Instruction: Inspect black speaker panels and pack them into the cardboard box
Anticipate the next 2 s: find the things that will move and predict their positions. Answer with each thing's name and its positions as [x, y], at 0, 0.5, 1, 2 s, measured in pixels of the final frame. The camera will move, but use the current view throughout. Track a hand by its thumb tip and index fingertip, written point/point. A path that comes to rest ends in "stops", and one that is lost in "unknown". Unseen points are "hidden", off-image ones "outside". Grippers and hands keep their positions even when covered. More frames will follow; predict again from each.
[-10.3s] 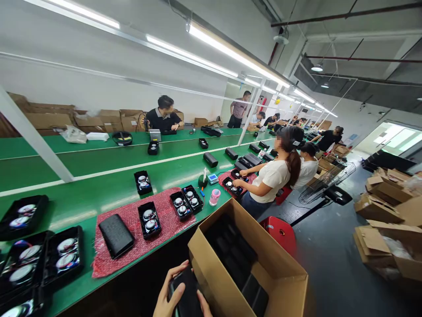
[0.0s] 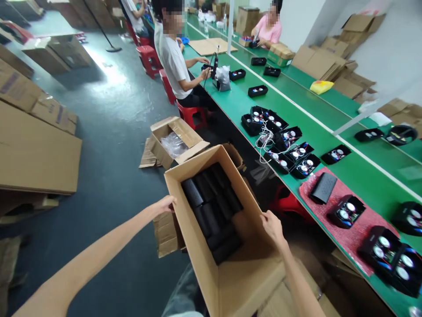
large open cardboard box of black panels: [221, 229] [200, 214] [189, 199] [189, 199]
taped cardboard box: [297, 295] [297, 295] [297, 295] outside
right hand: [263, 216]/[262, 220] [243, 201]/[244, 199] outside unknown

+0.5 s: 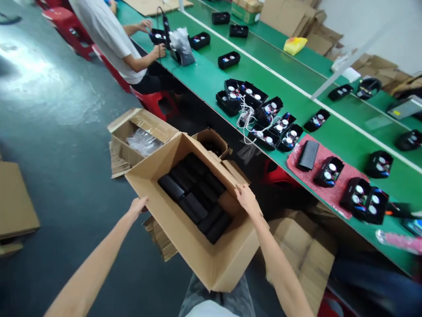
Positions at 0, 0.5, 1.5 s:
large open cardboard box of black panels: [194, 210] [179, 198] [179, 198]
taped cardboard box: [300, 255] [300, 255] [314, 259]
right hand: [235, 190]/[235, 187] [289, 290]/[287, 293] unknown

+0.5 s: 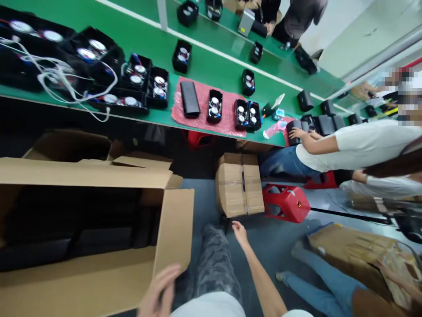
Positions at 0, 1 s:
taped cardboard box: [240, 185] [247, 179]

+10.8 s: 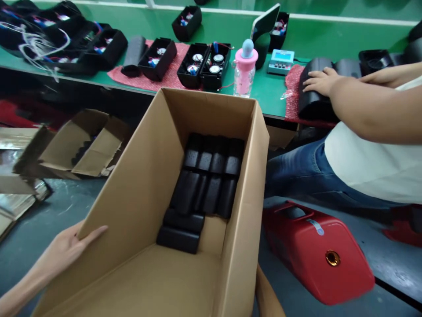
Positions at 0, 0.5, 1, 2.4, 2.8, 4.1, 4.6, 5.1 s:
large open cardboard box of black panels: [181, 211] [179, 206] [177, 201] [177, 236] [184, 235] [150, 236] [144, 234] [160, 223]

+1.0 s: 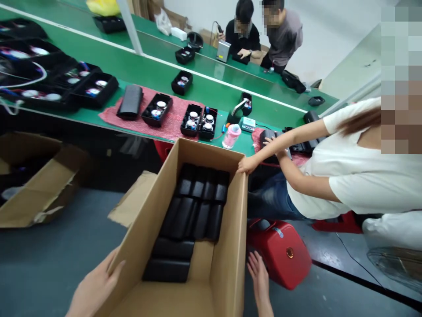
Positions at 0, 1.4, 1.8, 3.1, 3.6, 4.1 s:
large open cardboard box of black panels: [188, 233] [202, 260] [203, 260] [179, 268] [166, 270] [181, 255]
left hand: [117, 258]/[120, 249] [133, 306]/[140, 275] [124, 285]/[134, 259] [105, 278]/[107, 262] [84, 297]/[104, 267] [115, 270]/[127, 246]
right hand: [257, 252]/[252, 244] [253, 225]/[255, 220] [244, 266]/[249, 256] [209, 282]/[215, 268] [212, 294]/[219, 287] [235, 265]/[239, 251]

